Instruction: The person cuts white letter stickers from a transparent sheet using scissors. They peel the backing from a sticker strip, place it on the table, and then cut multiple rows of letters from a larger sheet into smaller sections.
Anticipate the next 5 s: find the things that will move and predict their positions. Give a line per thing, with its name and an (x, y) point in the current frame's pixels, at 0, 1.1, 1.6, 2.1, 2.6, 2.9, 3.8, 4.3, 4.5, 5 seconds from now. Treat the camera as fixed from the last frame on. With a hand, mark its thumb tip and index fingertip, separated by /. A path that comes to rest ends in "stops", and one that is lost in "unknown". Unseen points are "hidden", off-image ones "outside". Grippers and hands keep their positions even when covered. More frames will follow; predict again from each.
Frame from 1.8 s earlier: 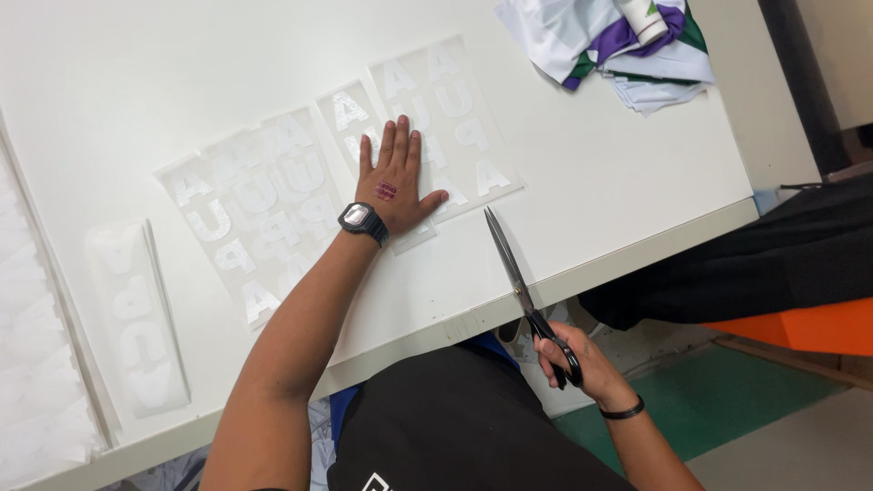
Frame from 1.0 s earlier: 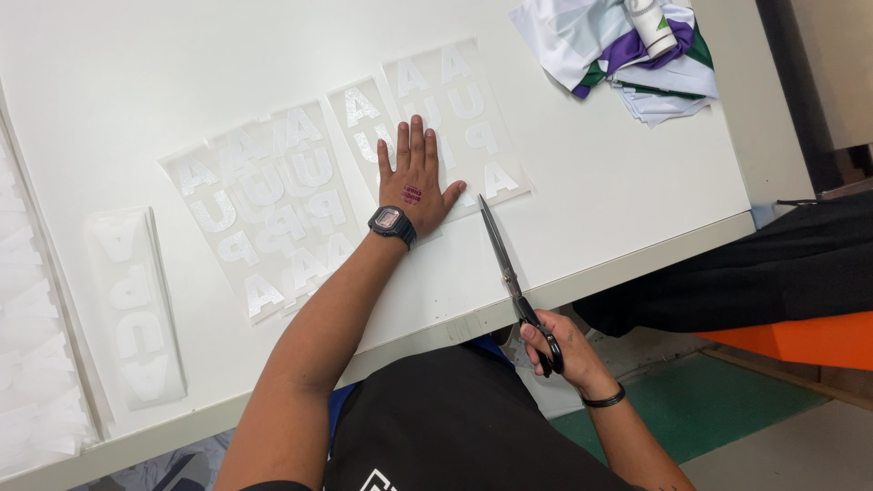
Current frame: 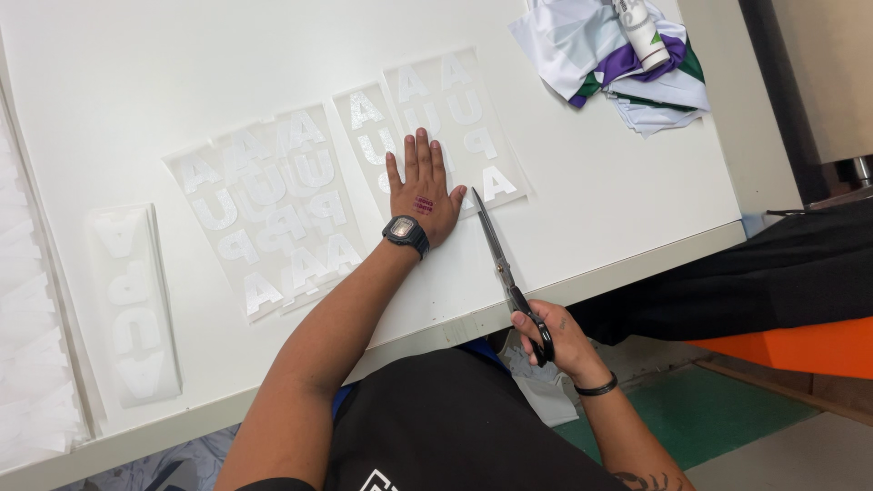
black-handled scissors: (509, 281) (484, 210) (472, 174) (461, 121) (577, 272) (578, 273) (529, 325) stops
white letter sticker strip: (477, 128) (477, 128) (477, 128) (457, 8) (459, 46) (486, 150) (465, 157) stops
right hand: (511, 311)/(515, 329) (488, 232)/(493, 256) (474, 188)/(481, 217) (473, 131)/(473, 166) (605, 314)/(573, 321) (602, 319)/(573, 324) (538, 364)/(538, 380) stops

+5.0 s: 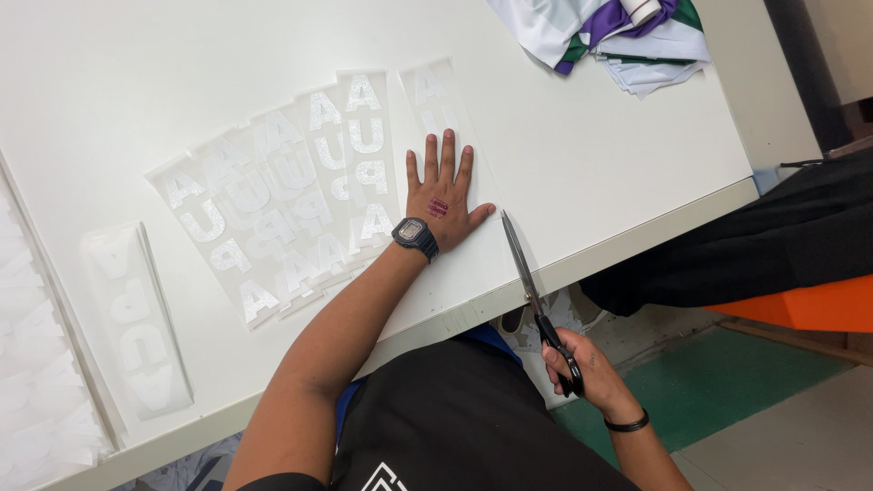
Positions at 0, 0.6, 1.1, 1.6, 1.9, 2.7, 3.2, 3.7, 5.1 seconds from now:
black-handled scissors: (535, 304) (532, 300) (531, 300) (529, 300) (530, 299) (527, 286) (521, 270) (515, 250) (497, 192)
left hand: (493, 207)/(467, 148) (494, 207)/(467, 148) (478, 191)/(448, 144) (486, 205)/(459, 157) (483, 203)/(466, 156) stops
right hand: (544, 347)/(548, 360) (537, 339)/(546, 356) (536, 339)/(547, 357) (535, 338)/(544, 357) (535, 337)/(545, 355) (533, 324)/(544, 343) (523, 304)/(533, 326) (518, 281)/(526, 303) (502, 214)/(507, 240)

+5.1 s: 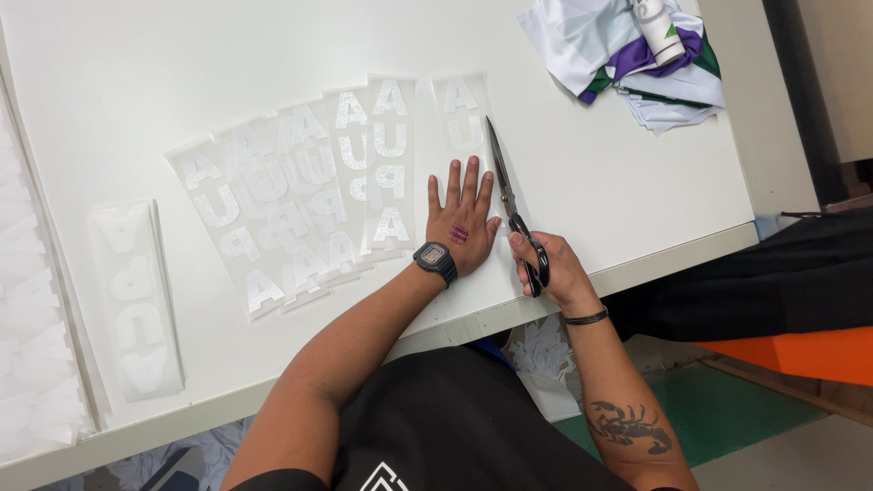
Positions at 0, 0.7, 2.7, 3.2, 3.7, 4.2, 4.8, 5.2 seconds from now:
black-handled scissors: (511, 210) (506, 179) hidden (592, 180) stops
bunch of white letter sticker strips: (297, 195) (297, 195) (312, 181) (349, 167) (343, 184) (308, 195) (359, 238) (403, 316)
left hand: (496, 219)/(486, 173) (496, 219)/(486, 172) (247, 286)/(212, 277) (342, 237)/(311, 212) (347, 251)/(312, 221) (379, 259)/(311, 223) (331, 296)/(307, 241) (374, 349)/(352, 302)
right hand: (514, 232)/(515, 258) (508, 195)/(513, 224) unknown

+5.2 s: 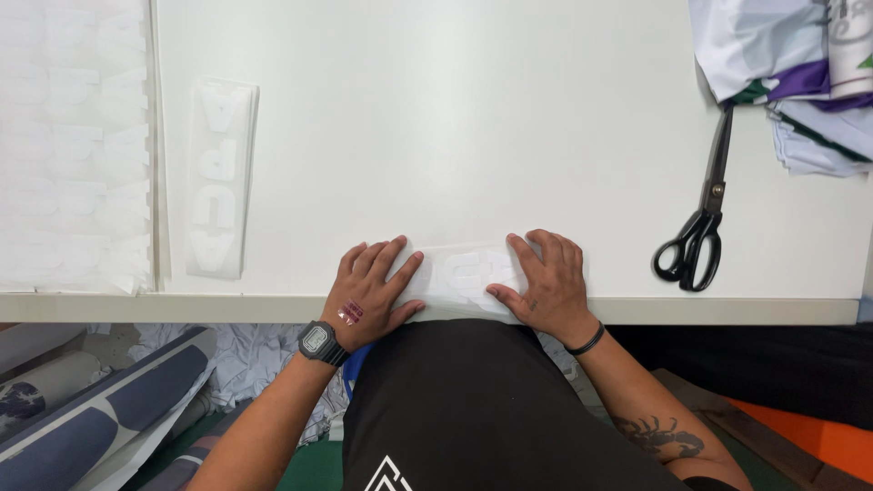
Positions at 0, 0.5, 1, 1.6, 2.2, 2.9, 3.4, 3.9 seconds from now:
bunch of white letter sticker strips: (460, 280) (453, 279) (453, 281) (480, 152) (472, 138) (504, 133) (500, 135) (497, 127)
left hand: (424, 302)/(417, 249) (401, 293)/(392, 242) (405, 285)/(403, 252) (418, 162)/(419, 159) (405, 161)/(403, 126) (425, 157)/(423, 145) (428, 165)/(428, 134) (430, 167)/(433, 135)
right hand: (486, 288)/(513, 237) (497, 300)/(510, 247) (493, 302)/(502, 249) (544, 163)/(552, 160) (542, 160)/(546, 139) (668, 99)/(619, 71) (666, 101)/(581, 53) (685, 114)/(607, 49)

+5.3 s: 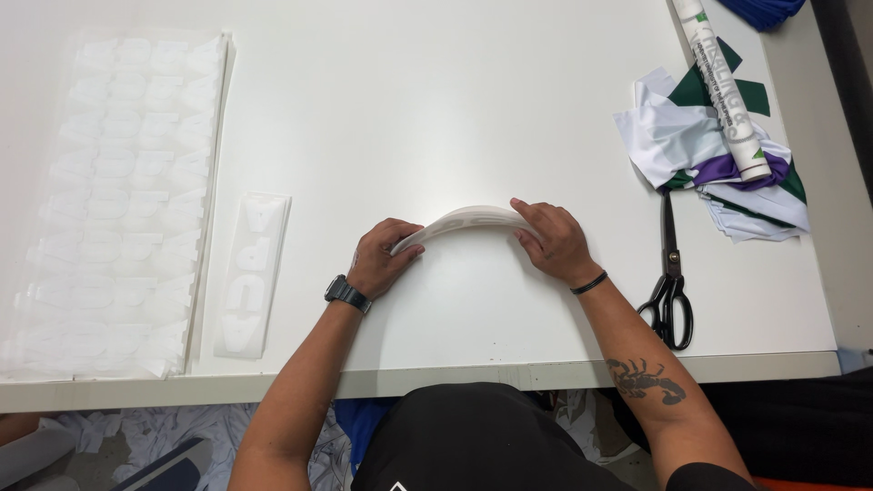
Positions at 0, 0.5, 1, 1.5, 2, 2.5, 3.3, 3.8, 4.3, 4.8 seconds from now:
bunch of white letter sticker strips: (467, 218) (465, 218) (465, 219) (493, 219) (485, 221) (482, 225) (475, 235) (487, 278) (462, 289) (458, 280)
left hand: (427, 245)/(427, 227) (425, 241)/(428, 225) (461, 247)/(452, 177) (485, 221)/(476, 226) (484, 231)/(480, 225) (482, 229)/(483, 227) (481, 239)/(479, 234) (498, 225)/(508, 226) (451, 193)/(497, 182) (443, 182)/(494, 173)
right hand: (512, 226)/(506, 195) (524, 218)/(508, 195) (516, 223)/(508, 195) (513, 214)/(585, 179) (510, 194)/(578, 150) (532, 178)/(537, 138) (522, 234)/(525, 232) (529, 198)/(523, 186) (471, 197)/(460, 170) (462, 186)/(448, 172)

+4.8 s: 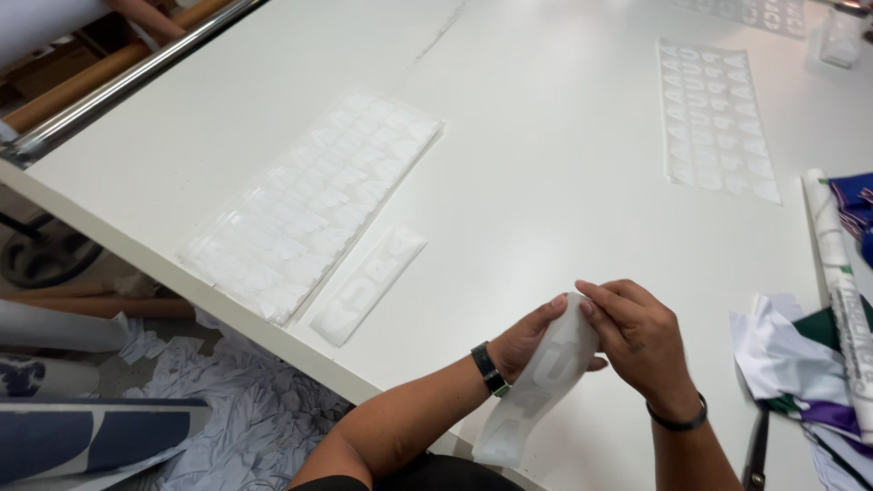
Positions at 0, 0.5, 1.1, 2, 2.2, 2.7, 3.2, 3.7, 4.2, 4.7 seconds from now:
bunch of white letter sticker strips: (542, 375) (544, 368) (535, 353) (509, 295) (506, 303) (506, 303) (516, 309) (512, 310) (553, 339) (534, 313)
left hand: (566, 292)/(608, 307) (547, 289)/(597, 304) (545, 272)/(588, 293) (507, 248)/(533, 246) (505, 253)/(534, 253) (501, 256)/(524, 254) (528, 292)/(550, 277) (502, 320)/(524, 281) (518, 308)/(541, 301) (504, 269)/(509, 249)
right hand: (584, 301)/(577, 285) (575, 296)/(571, 291) (562, 288)/(558, 281) (490, 389)/(501, 334) (492, 385)/(503, 341) (483, 378)/(496, 340) (581, 291)/(579, 290) (553, 300)/(548, 311) (574, 383)/(561, 382) (566, 376)/(554, 382)

